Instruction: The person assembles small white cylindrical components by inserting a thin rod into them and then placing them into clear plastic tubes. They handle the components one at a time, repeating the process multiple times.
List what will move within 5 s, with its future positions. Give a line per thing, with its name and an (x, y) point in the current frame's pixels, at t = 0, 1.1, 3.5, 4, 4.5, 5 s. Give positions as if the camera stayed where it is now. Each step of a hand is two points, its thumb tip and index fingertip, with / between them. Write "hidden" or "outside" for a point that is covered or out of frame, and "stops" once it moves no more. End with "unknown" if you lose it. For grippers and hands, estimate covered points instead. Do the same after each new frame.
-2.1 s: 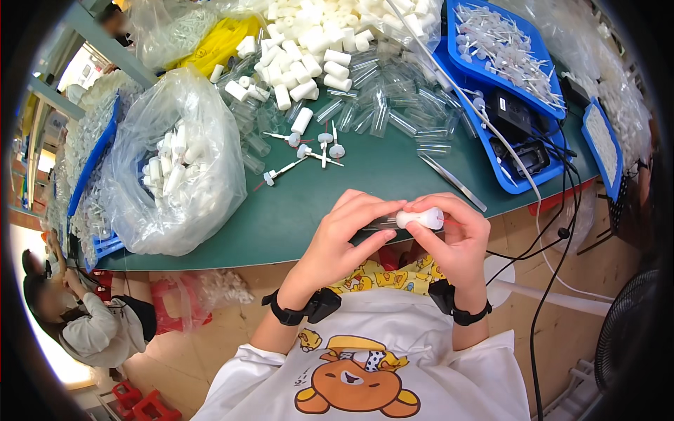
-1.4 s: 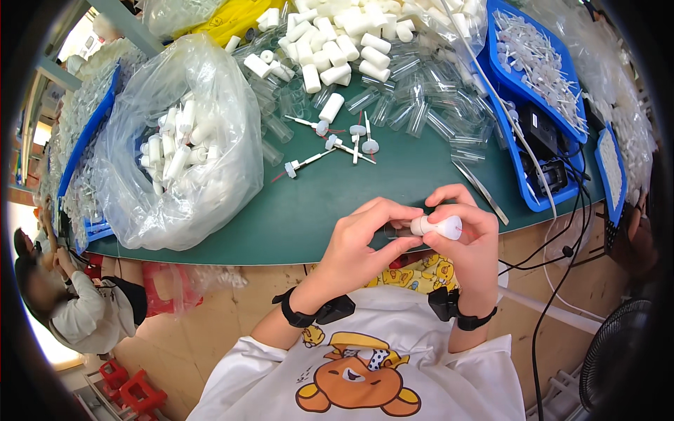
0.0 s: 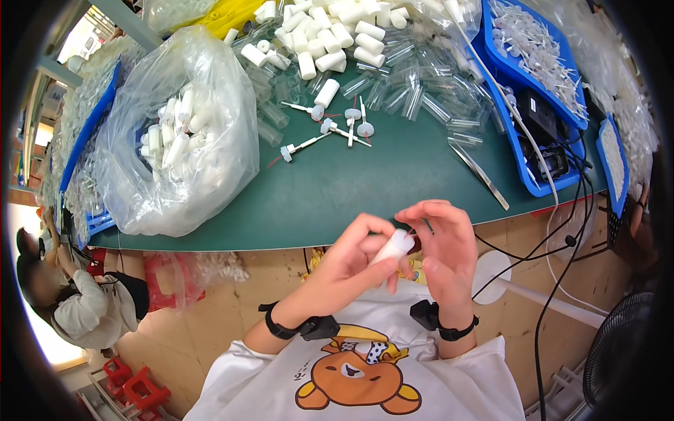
white cylinder with capped rod: (394, 248) (373, 271) (357, 267) (360, 260) (366, 258) (351, 259)
clear plastic tube: (390, 253) (371, 275) (357, 271) (360, 262) (365, 260) (351, 261)
left hand: (394, 260)/(398, 235) (372, 275)/(373, 265) (359, 256)/(367, 256) (385, 257)/(378, 267) (394, 244)/(386, 261) (367, 261)/(361, 270)
right hand: (414, 264)/(420, 208) (391, 279)/(389, 249) (351, 303)/(353, 264) (356, 286)/(358, 254) (366, 274)/(371, 251) (338, 297)/(348, 259)

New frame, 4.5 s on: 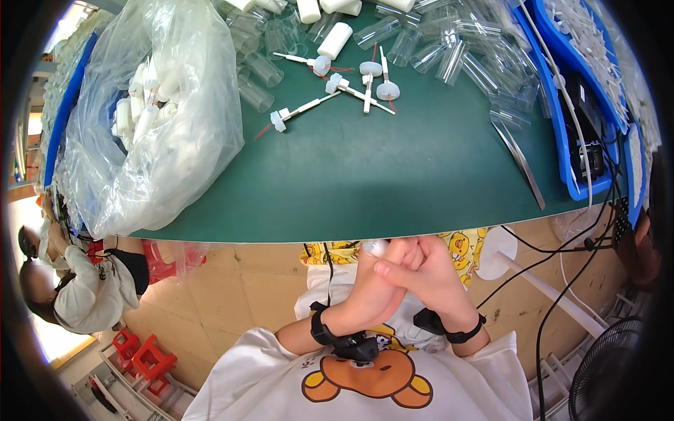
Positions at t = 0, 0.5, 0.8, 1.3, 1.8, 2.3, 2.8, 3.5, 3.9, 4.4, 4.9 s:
white cylinder with capped rod: (376, 248) (359, 250) (335, 292) (357, 323) (368, 314) (372, 325) (104, 142) hidden hidden hidden hidden
clear plastic tube: (375, 250) (359, 252) (334, 296) (356, 327) (366, 317) (371, 328) (104, 142) hidden hidden hidden hidden
thin rod with grey cap: (355, 93) (355, 93) (355, 93) (355, 93) (355, 93) (355, 93) (355, 93) (349, 97) (439, 107) (479, 169) (464, 231)
white cylinder: (335, 40) (335, 40) (335, 40) (335, 40) (335, 40) (335, 40) (335, 40) (335, 40) (347, 68) (369, 120) (394, 197)
left hand: (410, 233)/(400, 254) (378, 255)/(370, 264) (347, 310)/(349, 310) (363, 351)/(356, 343) (381, 338)/(371, 333) (392, 344)/(385, 350) (66, 158)/(120, 104) (310, 149)/(308, 133) (330, 47)/(329, 35) (345, 48)/(342, 22) (396, 222)/(396, 160)
right hand: (376, 270)/(382, 239) (342, 294)/(354, 247) (339, 342)/(358, 264) (330, 352)/(376, 323) (341, 346)/(385, 317) (347, 360)/(386, 338) (372, 263)/(374, 236) (341, 150)/(343, 116) (430, 123)/(461, 100) (519, 179)/(501, 111) (483, 240)/(486, 187)

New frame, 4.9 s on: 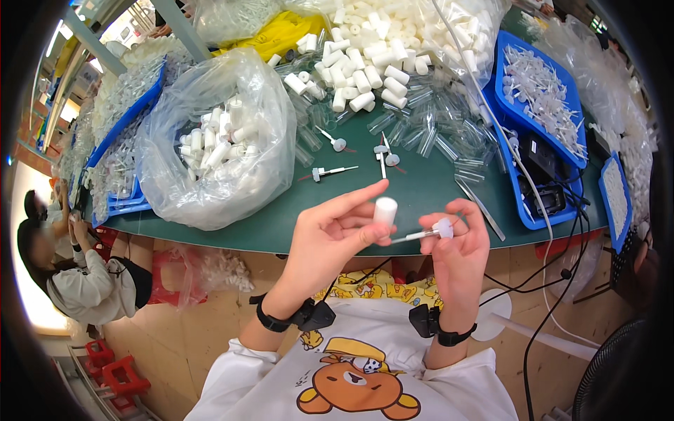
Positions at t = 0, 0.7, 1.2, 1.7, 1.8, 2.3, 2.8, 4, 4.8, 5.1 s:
thin rod with grey cap: (425, 234) (392, 257) (398, 267) (410, 268) (419, 269) (477, 274) (497, 296) (466, 266) (429, 271) (411, 272)
white cylinder: (384, 214) (394, 260) (392, 271) (398, 271) (412, 271) (469, 274) (488, 297) (455, 264) (419, 273) (404, 276)
clear plastic tube: (470, 177) (470, 177) (470, 177) (470, 177) (470, 177) (470, 177) hidden (425, 258) (414, 273) (401, 278)
left hand: (384, 227)/(386, 195) (390, 255)/(394, 252) (386, 267)/(392, 263) (402, 279)/(404, 265) (407, 280)/(411, 265) (445, 266)/(449, 245) (462, 188)/(471, 172) (430, 275)/(438, 249) (421, 287)/(421, 265) (411, 282)/(420, 268)
right hand: (438, 240)/(441, 211) (405, 259)/(406, 233) (409, 272)/(404, 253) (415, 282)/(415, 256) (417, 282)/(420, 256) (465, 280)/(478, 265) (492, 299)/(496, 290) (451, 270)/(462, 256) (437, 271)/(420, 249) (416, 268)/(400, 254)

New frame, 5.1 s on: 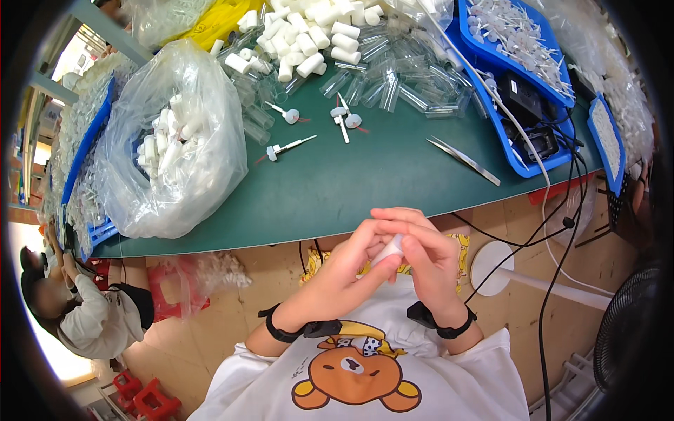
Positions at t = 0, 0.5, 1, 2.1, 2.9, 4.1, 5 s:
thin rod with grey cap: (392, 248) (368, 274) (363, 261) (352, 254) (353, 263) (359, 257) (350, 272)
white cylinder: (386, 253) (366, 276) (362, 267) (352, 260) (353, 268) (358, 262) (351, 278)
clear plastic tube: (384, 255) (365, 277) (362, 268) (351, 259) (352, 266) (357, 261) (350, 277)
left hand: (396, 257)/(404, 240) (369, 254)/(385, 275) (354, 248)/(374, 253) (361, 263)/(365, 262) (366, 275)/(368, 270) (360, 264)/(372, 264) (331, 246)/(355, 268)
right hand: (400, 239)/(379, 226) (398, 248)/(378, 237) (388, 265)/(386, 243) (329, 283)/(336, 253) (354, 251)/(328, 253) (369, 237)/(333, 247) (353, 256)/(325, 259)

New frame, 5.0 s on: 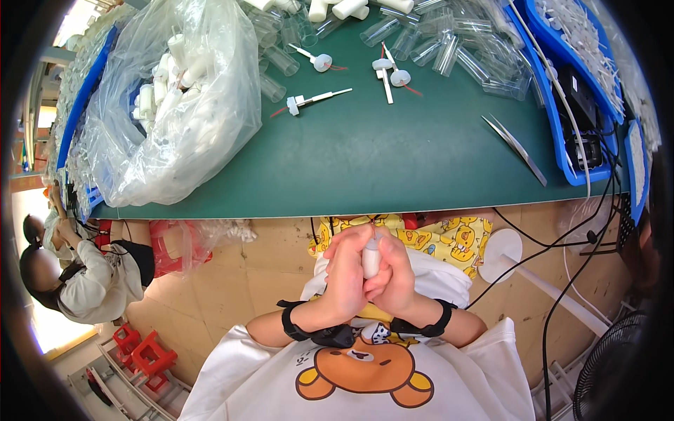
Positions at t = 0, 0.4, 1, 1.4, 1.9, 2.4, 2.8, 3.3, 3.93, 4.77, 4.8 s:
thin rod with grey cap: (371, 256) (390, 240) (375, 261) (380, 235) (386, 249) (372, 254) (370, 252) (369, 262) (386, 267) (388, 300) (388, 301)
white cylinder: (371, 262) (386, 246) (374, 263) (379, 261) (386, 258) (370, 262) (369, 258) (367, 268) (385, 276) (383, 308) (382, 309)
clear plastic tube: (371, 263) (386, 247) (374, 264) (379, 263) (386, 260) (370, 263) (369, 261) (367, 269) (384, 280) (382, 310) (381, 311)
left hand: (354, 224)/(377, 252) (388, 250)/(405, 233) (374, 230)/(386, 265) (383, 230)/(387, 257) (369, 220)/(399, 252) (372, 230)/(383, 266) (363, 220)/(381, 257) (363, 232)/(383, 258) (375, 272)/(409, 250) (404, 342)/(373, 270) (405, 344)/(374, 273)
right hand: (376, 238)/(342, 235) (420, 221)/(364, 221) (378, 236)/(335, 243) (385, 239)/(340, 239) (430, 226)/(364, 223) (398, 228)/(350, 237) (382, 229)/(349, 229) (388, 236)/(347, 231) (445, 233)/(396, 221) (362, 334)/(398, 267) (361, 334)/(399, 270)

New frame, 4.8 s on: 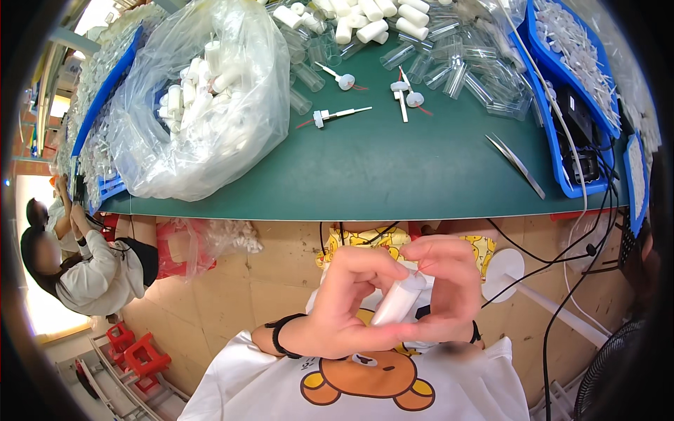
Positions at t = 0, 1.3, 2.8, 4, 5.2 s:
thin rod with grey cap: (401, 296) (396, 284) (139, 77) hidden hidden
white cylinder: (396, 303) (394, 291) (139, 77) hidden hidden
clear plastic tube: (395, 305) (394, 293) (139, 77) hidden hidden
thin rod with grey cap: (401, 98) (401, 98) (401, 98) (401, 98) (471, 150)
left hand: (415, 337)/(391, 268) (396, 323)/(375, 249) (125, 99)/(119, 77) (317, 114)/(305, 107) (385, 174)/(379, 146)
right hand: (373, 331)/(413, 265) (379, 327)/(413, 268) (395, 282)/(403, 241) (408, 161)/(417, 134) (455, 179)/(446, 146)

